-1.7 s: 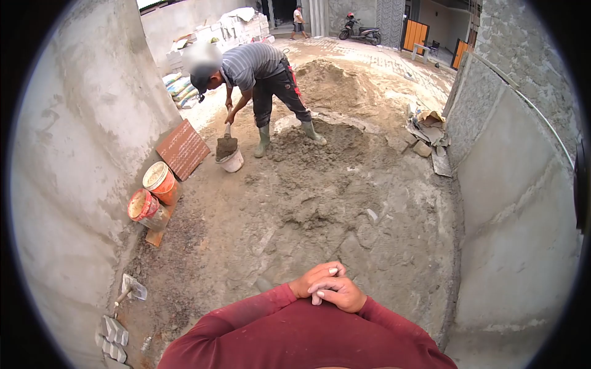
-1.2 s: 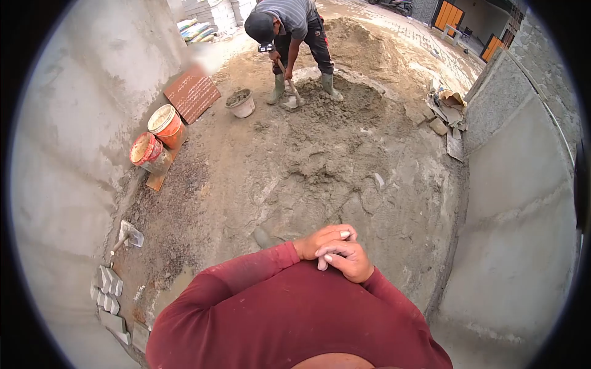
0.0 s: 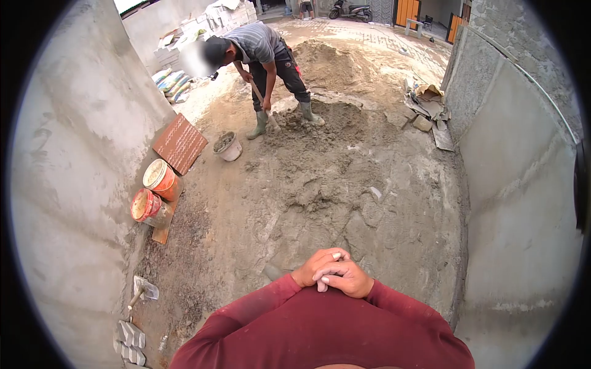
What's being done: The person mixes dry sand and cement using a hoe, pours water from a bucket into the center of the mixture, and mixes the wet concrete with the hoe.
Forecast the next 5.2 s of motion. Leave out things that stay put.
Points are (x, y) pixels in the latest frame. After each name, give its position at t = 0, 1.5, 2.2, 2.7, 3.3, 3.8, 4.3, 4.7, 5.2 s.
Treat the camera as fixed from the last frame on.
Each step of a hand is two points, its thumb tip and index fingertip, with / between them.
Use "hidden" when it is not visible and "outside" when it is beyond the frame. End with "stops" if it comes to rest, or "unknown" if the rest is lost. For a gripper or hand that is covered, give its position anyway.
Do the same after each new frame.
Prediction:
left hand: (335, 256)/(346, 261) (342, 260)/(353, 260) (339, 267)/(350, 258) (338, 266)/(350, 259) (337, 272)/(350, 258) (337, 273)/(349, 258) (339, 274)/(351, 258) (339, 278)/(347, 256) (329, 252)/(339, 259)

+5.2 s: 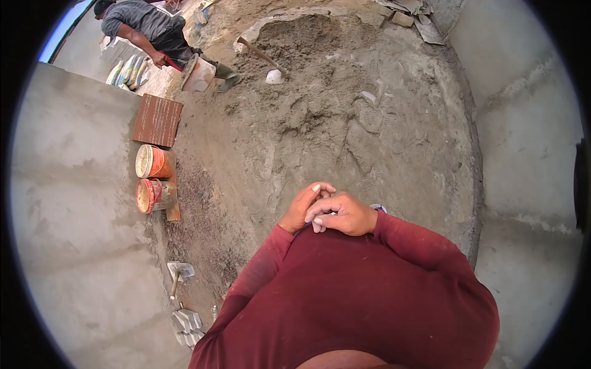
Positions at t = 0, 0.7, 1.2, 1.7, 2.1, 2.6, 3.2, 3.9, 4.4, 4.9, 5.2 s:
wooden-handled hoe: (268, 60) (268, 60) (268, 60) (268, 60) (268, 60) (268, 60) (270, 78) (295, 162) (302, 85) (310, 97) (304, 134)
left hand: (318, 186)/(332, 190) (287, 249)/(288, 250) (270, 212)/(271, 215) (261, 161)/(265, 164) (261, 132)/(266, 135) (252, 120)/(256, 120) (254, 117)/(258, 118) (291, 147)/(290, 152) (298, 74)/(297, 73) (306, 99)/(301, 98) (301, 130)/(296, 131)
right hand: (318, 219)/(310, 221) (377, 240)/(378, 242) (351, 260)/(352, 262) (352, 163)/(352, 165) (277, 101)/(276, 103) (248, 47)/(252, 49) (245, 76)/(247, 77) (277, 184)/(283, 181) (290, 79)/(289, 80) (293, 119)/(296, 122) (287, 152)/(293, 153)

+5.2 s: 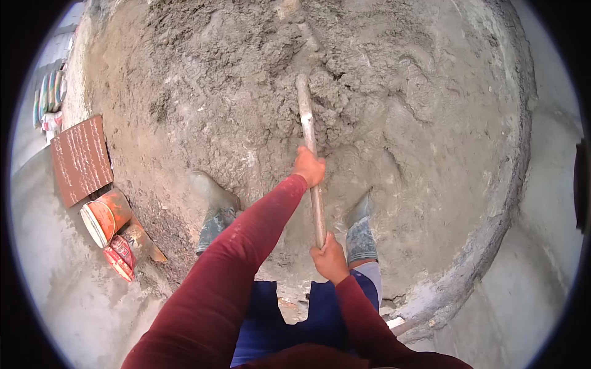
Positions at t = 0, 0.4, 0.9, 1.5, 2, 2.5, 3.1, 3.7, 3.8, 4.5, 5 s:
wooden-handled hoe: (308, 129) (265, 108) (243, 43) (297, 211) (213, 77) (290, 139) (405, 20) (390, 115) (376, 153) (453, 68) (395, 171)
left hand: (321, 161)/(308, 158) (285, 144)/(274, 137) (254, 62)/(242, 58) (314, 238)/(301, 231) (230, 55)/(226, 51) (300, 166)/(289, 164) (433, 78)/(418, 60) (399, 149)/(389, 134) (380, 189)/(371, 177) (460, 105)/(462, 97) (404, 207)/(395, 199)
right hand: (314, 246)/(324, 240) (289, 223)/(297, 214) (253, 129)/(262, 124) (319, 316)/(325, 308) (208, 66)/(206, 68) (300, 238)/(298, 235) (397, 154)/(395, 142) (369, 212)/(368, 208) (351, 255)/(351, 250) (471, 121)/(469, 119) (372, 255)/(372, 251)

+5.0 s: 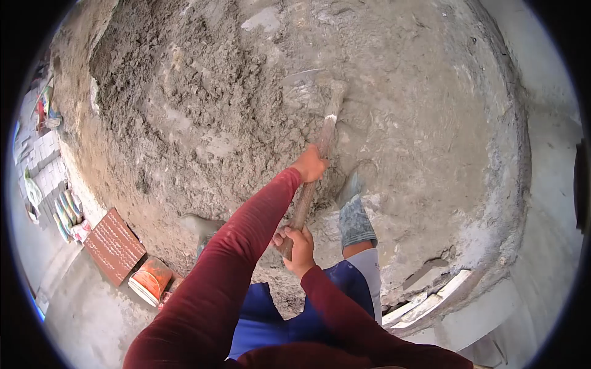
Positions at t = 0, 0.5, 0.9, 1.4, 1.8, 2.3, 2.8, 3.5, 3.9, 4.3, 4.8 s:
wooden-handled hoe: (329, 127) (213, 77) (195, 34) (213, 88) (258, 219) (178, 86) (243, 170) (114, 156) (158, 182) (241, 209) (176, 173)
left hand: (326, 161)/(318, 158) (218, 133)/(211, 122) (203, 59)/(202, 56) (219, 107)/(215, 110) (267, 249)/(259, 241) (172, 89)/(171, 84) (254, 197)/(247, 196) (122, 172)/(118, 175) (166, 191)/(165, 195) (257, 222)/(259, 223) (173, 209)/(171, 198)
right hand: (287, 230)/(289, 226) (230, 222)/(239, 209) (193, 81)/(200, 81) (226, 184)/(238, 178) (290, 323)/(302, 315) (158, 95)/(157, 95) (256, 270)/(258, 267) (129, 213)/(130, 211) (171, 235)/(172, 233) (271, 289)/(274, 284) (229, 259)/(229, 248)

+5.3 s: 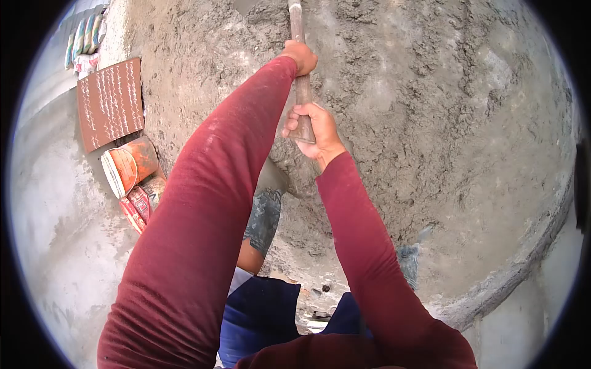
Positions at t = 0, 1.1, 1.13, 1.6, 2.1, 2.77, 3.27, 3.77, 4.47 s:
wooden-handled hoe: (296, 20) (534, 69) (531, 63) (469, 169) (397, 294) (413, 258) stops
left hand: (305, 63)/(302, 63) (536, 154)/(533, 131) (534, 137)/(531, 116) (466, 224)/(456, 204) (422, 331)/(418, 334) (275, 349)/(275, 332) outside (287, 354)/(291, 348) (300, 356)/(301, 350)
right hand: (298, 107)/(295, 105) (516, 216)/(515, 202) (527, 184)/(526, 174) (432, 288)/(433, 282) outside/(414, 365) (458, 319)/(458, 317) (424, 360)/(424, 359) outside (409, 366)/(413, 362)

